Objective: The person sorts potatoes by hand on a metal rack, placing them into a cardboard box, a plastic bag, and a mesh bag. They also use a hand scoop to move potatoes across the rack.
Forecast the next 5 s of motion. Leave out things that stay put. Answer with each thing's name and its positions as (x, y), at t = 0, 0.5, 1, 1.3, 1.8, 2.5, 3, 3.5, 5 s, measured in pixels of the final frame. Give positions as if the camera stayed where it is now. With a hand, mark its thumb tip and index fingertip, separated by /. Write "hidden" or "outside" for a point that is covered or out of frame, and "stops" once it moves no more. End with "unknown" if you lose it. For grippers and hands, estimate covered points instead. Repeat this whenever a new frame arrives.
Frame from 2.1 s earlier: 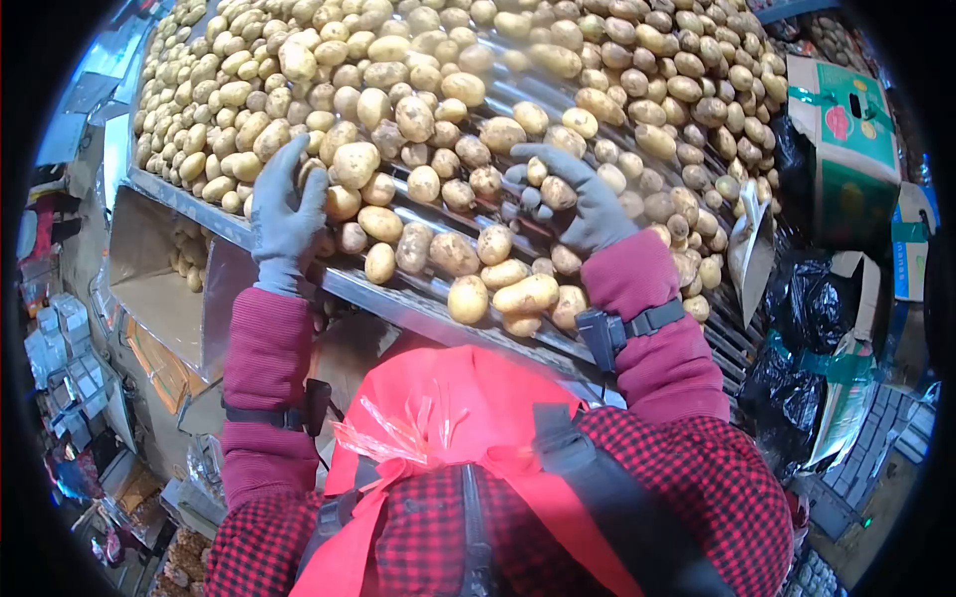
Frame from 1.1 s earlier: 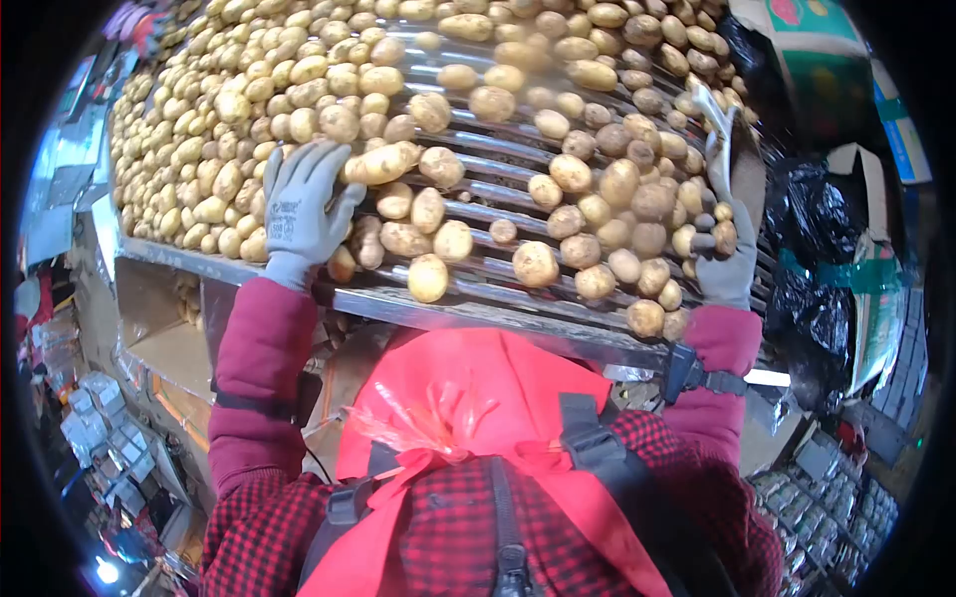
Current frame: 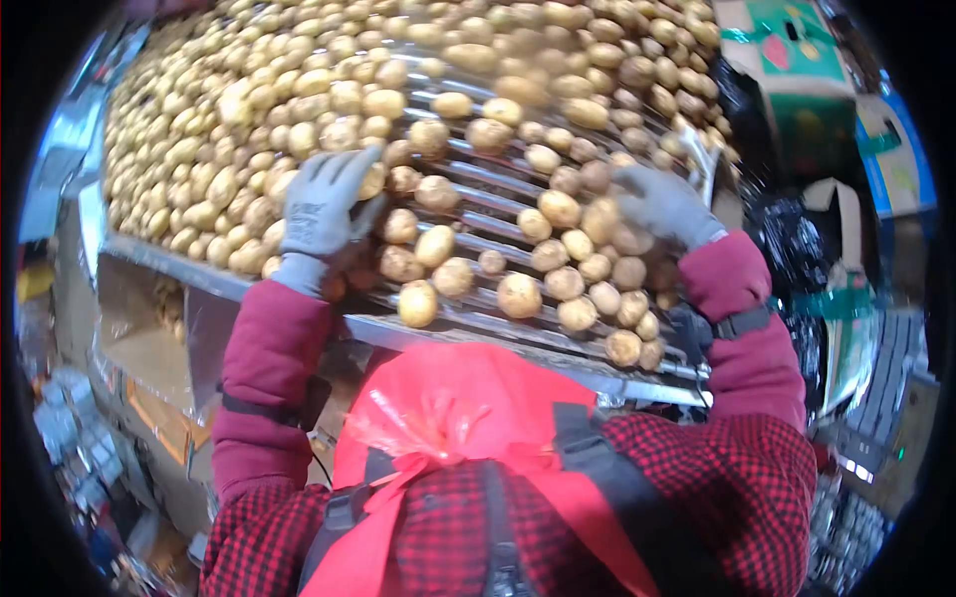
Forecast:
handful of small potatoes: hidden hidden (628, 181) (561, 135) (444, 127) (399, 94) (369, 74) (365, 82) (355, 76)
left hand: (375, 195)/(374, 146) (356, 250)/(345, 198) (341, 242)/(327, 198) (331, 178)/(314, 136) (332, 177)/(317, 158) (335, 113)/(312, 43) (284, 92)/(248, 67) (252, 17)/(241, 11) (168, 206)/(132, 190)
right hand: (625, 200)/(621, 179) (614, 198)/(612, 183) (629, 179)/(618, 159) (563, 109)/(532, 84) (460, 90)/(421, 82) (350, 58)/(310, 71) (403, 36)/(354, 48) (406, 43)/(349, 62) (375, 45)/(343, 63)

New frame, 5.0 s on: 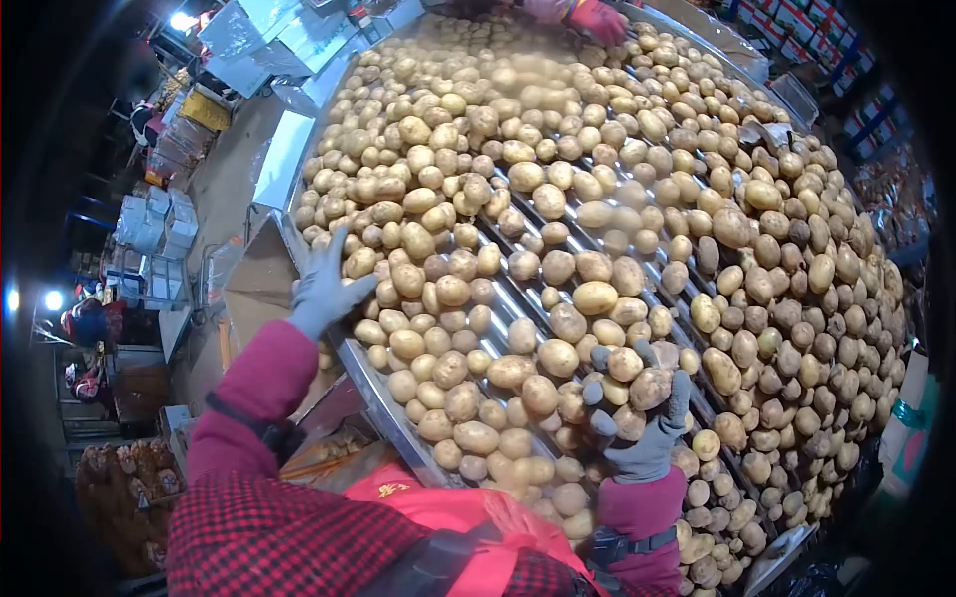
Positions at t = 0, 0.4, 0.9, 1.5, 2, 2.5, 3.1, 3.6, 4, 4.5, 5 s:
handful of small potatoes: (636, 388) (627, 383) (627, 387) (676, 403) (648, 392) (651, 396) (656, 392) (647, 394) (635, 389) stops
oblong yellow potato: hidden hidden hidden hidden hidden hidden hidden (715, 222) (657, 251) (654, 242) (377, 384)
left hand: (370, 282)/(337, 227) (420, 244)/(399, 176) (487, 120)/(481, 77) (822, 230)/(838, 226) (805, 244)/(809, 240) (667, 202)/(693, 178) (773, 224)/(767, 208) (691, 223)/(709, 215) (634, 254)/(651, 236) (655, 265)/(657, 228) (358, 370)/(392, 330)
right hand: (674, 379)/(633, 345) (674, 374)/(624, 341) (623, 398)/(620, 347) (684, 414)/(661, 367) (673, 377)/(644, 350) (693, 380)/(636, 350) (695, 374)/(644, 345) (693, 373)/(630, 348) (685, 370)/(627, 341) (692, 366)/(637, 336) (682, 379)/(642, 338)

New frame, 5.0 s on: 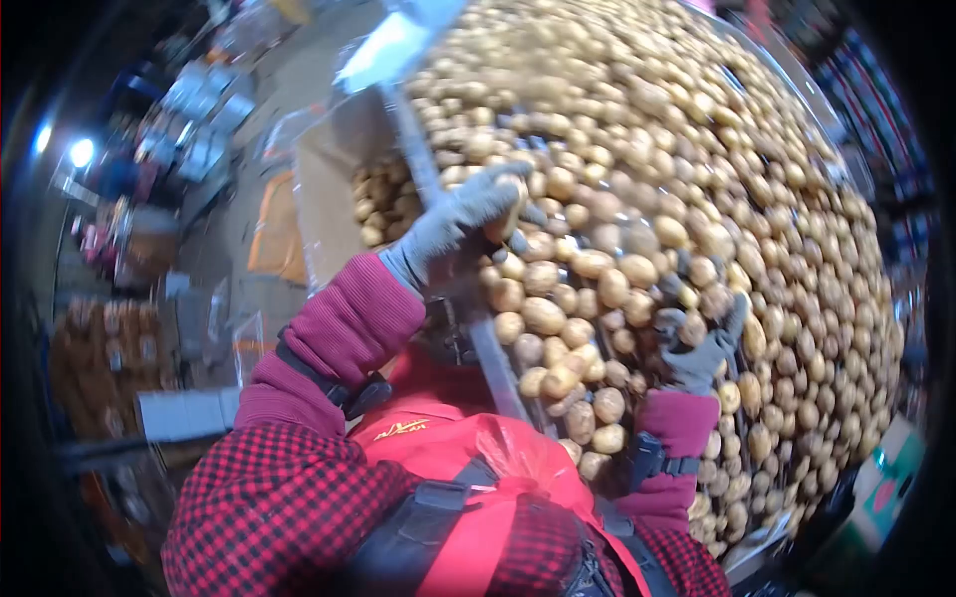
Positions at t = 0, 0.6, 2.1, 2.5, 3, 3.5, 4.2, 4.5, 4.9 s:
oblong yellow potato: (505, 209) (312, 329) hidden hidden hidden hidden hidden hidden hidden
round pale potato: hidden hidden hidden hidden hidden (693, 215) (631, 144) (576, 131) (305, 279)
left hand: (509, 178)/(529, 172) (293, 311)/(314, 304) (410, 408)/(411, 388) (447, 363)/(452, 331) (664, 290)/(699, 253) (697, 230)/(711, 198) (637, 133)/(644, 128) (564, 104)/(590, 108) (282, 272)/(302, 261)
right hand: (740, 305)/(713, 264) (721, 272)/(680, 243) (461, 354)/(478, 303) (715, 449)/(763, 436) (708, 379)/(756, 363) (709, 281)/(757, 263) (771, 191)/(791, 182) (781, 273)/(800, 260) (783, 269)/(802, 257)

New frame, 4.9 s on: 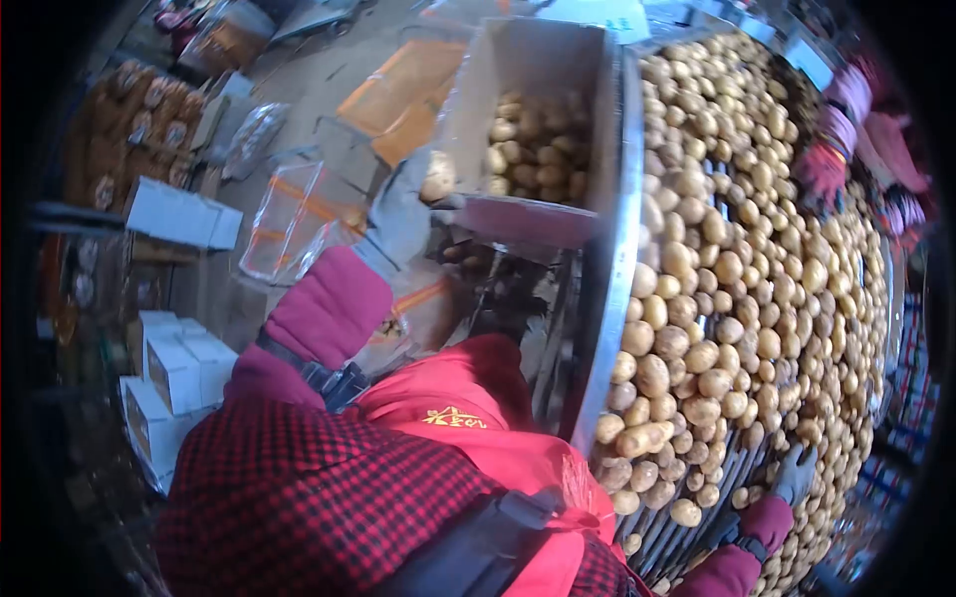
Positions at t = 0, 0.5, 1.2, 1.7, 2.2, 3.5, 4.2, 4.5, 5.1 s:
metal hand scoop: outside outside outside outside outside (865, 405) (812, 404) (779, 510) (784, 499)
round pale potato: (436, 176) (266, 180) hidden hidden hidden hidden hidden hidden hidden
white paper scrap: hidden hidden hidden hidden hidden hidden (831, 349) (831, 349) (765, 256)
left hand: (418, 152)/(440, 153) (284, 181)/(267, 171) (723, 265)/(754, 241) (721, 345)/(746, 342) (732, 354)/(754, 345) (786, 261)/(809, 248) (797, 257)/(812, 242) (836, 332)/(859, 322) (814, 409)/(817, 408)
right hand: (800, 445)/(815, 445) (786, 447)/(810, 447) outside/(681, 594) outside outside (839, 426)/(836, 429) (787, 452)/(792, 443) (750, 500)/(734, 500) (760, 496)/(745, 494)

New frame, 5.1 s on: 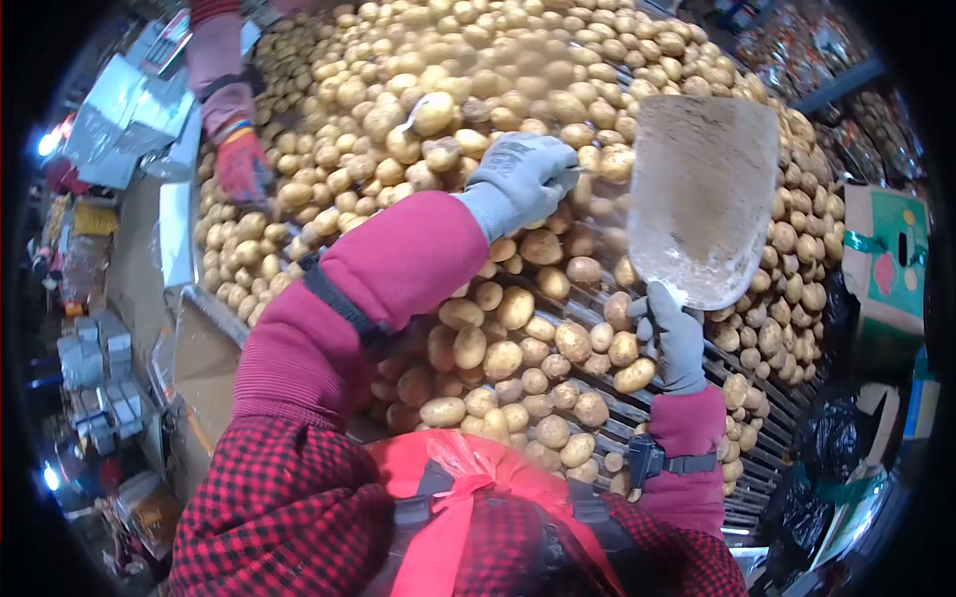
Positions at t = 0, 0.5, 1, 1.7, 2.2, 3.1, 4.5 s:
metal hand scoop: (702, 201) (688, 202) (684, 207) (756, 304) (721, 428) (661, 324) outside
white paper scrap: (332, 273) (245, 382) hidden hidden hidden hidden hidden
left hand: (566, 178)/(568, 168) (208, 362)/(216, 348) (337, 462)/(332, 432) (499, 359)/(530, 331) (522, 348)/(548, 315) (475, 280)/(497, 247) (410, 146)/(395, 111)
right hand: (658, 284)/(642, 309) (657, 282)/(638, 300) (654, 299)/(640, 311) (751, 411)/(739, 412) (756, 503)/(742, 513) (690, 380)/(674, 405) (464, 46)/(490, 45)

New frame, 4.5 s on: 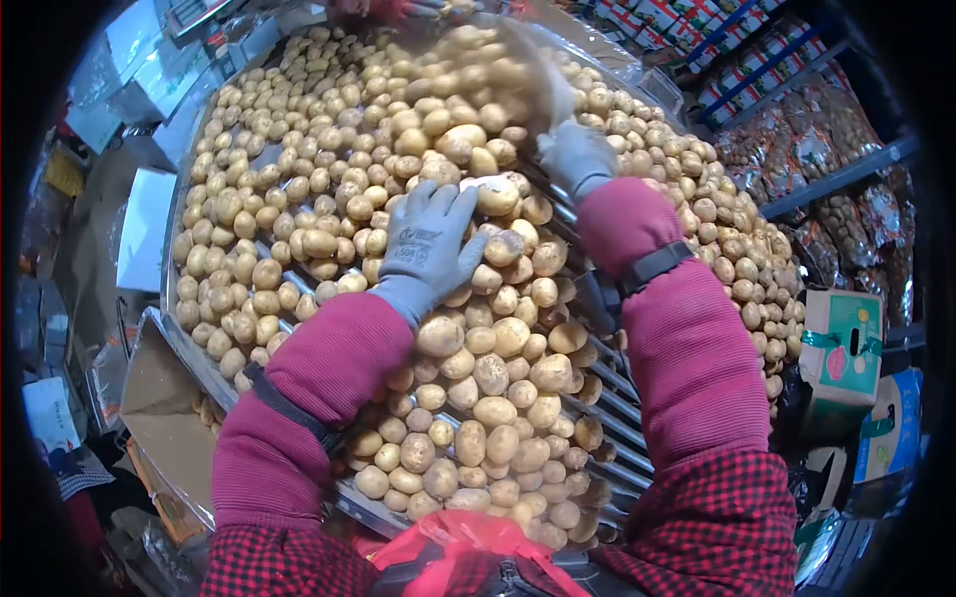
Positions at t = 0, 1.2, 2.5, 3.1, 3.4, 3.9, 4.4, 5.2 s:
metal hand scoop: (535, 78) (769, 492) (763, 421) (756, 423) (742, 336) (817, 288) (773, 251) (766, 283)
left hand: (483, 235)/(477, 193) (465, 229)/(471, 194) (469, 229)/(479, 195) stops
right hand: (542, 138)/(560, 142) (742, 525)/(736, 537) (744, 447)/(736, 447) (727, 452)/(713, 452) (731, 417)/(751, 398) (832, 347)/(853, 310) (797, 296)/(808, 279) (786, 344)/(804, 316)

